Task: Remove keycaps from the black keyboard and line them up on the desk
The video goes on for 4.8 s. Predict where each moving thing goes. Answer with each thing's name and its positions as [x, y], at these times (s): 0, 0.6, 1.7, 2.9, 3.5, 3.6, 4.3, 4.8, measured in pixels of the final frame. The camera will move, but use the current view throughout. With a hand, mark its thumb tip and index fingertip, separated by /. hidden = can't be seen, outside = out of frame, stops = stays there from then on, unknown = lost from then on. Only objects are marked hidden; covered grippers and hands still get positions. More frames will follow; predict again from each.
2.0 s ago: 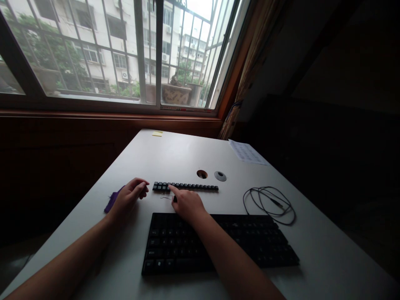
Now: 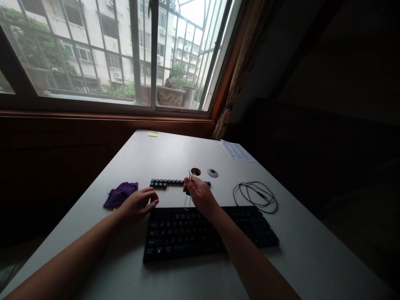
wire keycap puller: [189, 189] [187, 204] [188, 204] [190, 201] stops
left hand: [158, 202]/[157, 205] [160, 208]/[159, 211] [160, 209]/[160, 210] [156, 214]/[155, 212] stops
right hand: [187, 178]/[185, 192] [185, 198]/[186, 209] [188, 194]/[188, 208] stops

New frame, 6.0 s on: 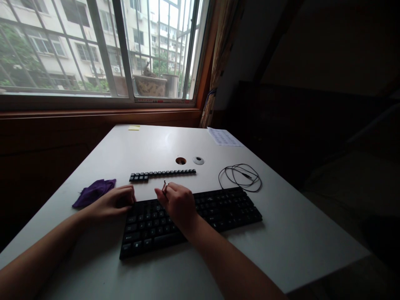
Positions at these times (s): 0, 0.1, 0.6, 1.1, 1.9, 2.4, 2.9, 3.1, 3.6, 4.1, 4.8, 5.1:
wire keycap puller: [163, 194] [162, 195] [164, 194] [165, 193] [169, 189] [164, 195] [161, 197] [169, 189] [172, 187] [171, 187] stops
black keycap: hidden hidden hidden hidden hidden [148, 200] [145, 200] [149, 199] [150, 198] [149, 198] [142, 193] [140, 192]
left hand: [134, 208]/[132, 206] [134, 207]/[132, 206] [134, 208]/[132, 206] [134, 207]/[132, 206] [135, 207]/[132, 207] [136, 202]/[139, 199] [138, 206]/[146, 196] [138, 206]/[147, 198] [145, 202]/[151, 197] [145, 200]/[149, 198] [139, 194]/[141, 193] [138, 194]/[139, 193]
right hand: [157, 191]/[163, 199] [156, 191]/[163, 200] [158, 189]/[165, 200] [160, 189]/[166, 204] [164, 184]/[173, 202] [154, 195]/[163, 207] [151, 200]/[155, 207] [161, 186]/[163, 203] [166, 181]/[167, 200] [165, 182]/[166, 201] [164, 183]/[165, 199] [163, 185]/[160, 195]

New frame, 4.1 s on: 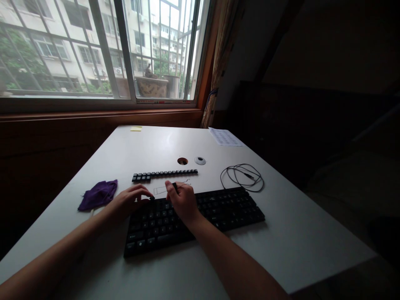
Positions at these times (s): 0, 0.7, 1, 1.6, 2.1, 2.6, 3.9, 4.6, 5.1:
wire keycap puller: [174, 187] [173, 188] [172, 188] [171, 189] [169, 192] [167, 194] [155, 204] [168, 189] [161, 181]
black keycap: [152, 198] [145, 193] [143, 192] [142, 194] [143, 196] [143, 197] [143, 203] [163, 188] hidden
left hand: [148, 200]/[152, 198] [142, 193]/[144, 193] [141, 194]/[142, 193] [140, 195]/[141, 193] [141, 197]/[141, 195] [139, 199]/[141, 197] [143, 204]/[144, 203] [134, 188]/[136, 186] [122, 177]/[125, 177]
right hand: [167, 182]/[169, 201] [166, 183]/[167, 199] [166, 185]/[163, 195] [164, 187]/[162, 192] [162, 189]/[159, 191] [160, 193]/[157, 194] [148, 209]/[150, 204] [166, 190]/[166, 186] [164, 186]/[165, 183]

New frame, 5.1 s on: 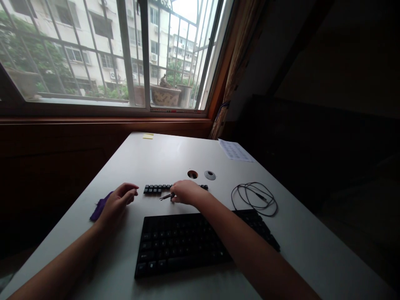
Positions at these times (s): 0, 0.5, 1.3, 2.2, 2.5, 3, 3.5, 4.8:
wire keycap puller: [171, 195] [175, 195] [175, 205] [174, 203] stops
right hand: [174, 201]/[175, 197] [174, 197]/[173, 193] [172, 202]/[167, 196] [172, 205]/[166, 193] stops

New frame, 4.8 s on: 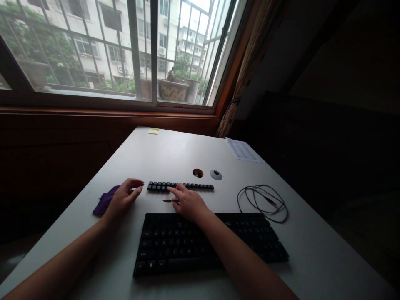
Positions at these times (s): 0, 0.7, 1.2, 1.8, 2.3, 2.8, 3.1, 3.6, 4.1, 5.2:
left hand: [143, 187]/[143, 184] [146, 190]/[144, 185] [146, 191]/[145, 187] [147, 191]/[146, 188] [146, 191]/[146, 187] [146, 191]/[146, 187] [146, 191]/[145, 188] [149, 196]/[152, 196] [153, 199]/[157, 198] [154, 204]/[154, 207]

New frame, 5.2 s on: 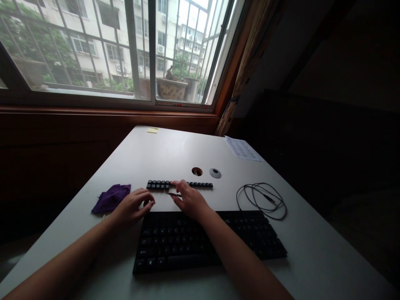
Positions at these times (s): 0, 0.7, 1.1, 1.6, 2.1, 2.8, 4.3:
wire keycap puller: [177, 195] [205, 194] [194, 207] [197, 210] [193, 209] [189, 208] [187, 206]
left hand: [154, 202]/[154, 206] [156, 212]/[157, 215] stops
right hand: [173, 197]/[172, 184] [208, 184]/[200, 194] [190, 202]/[189, 206] [191, 203]/[191, 206] [189, 208]/[187, 206] [182, 214]/[186, 209] [184, 210]/[183, 207]

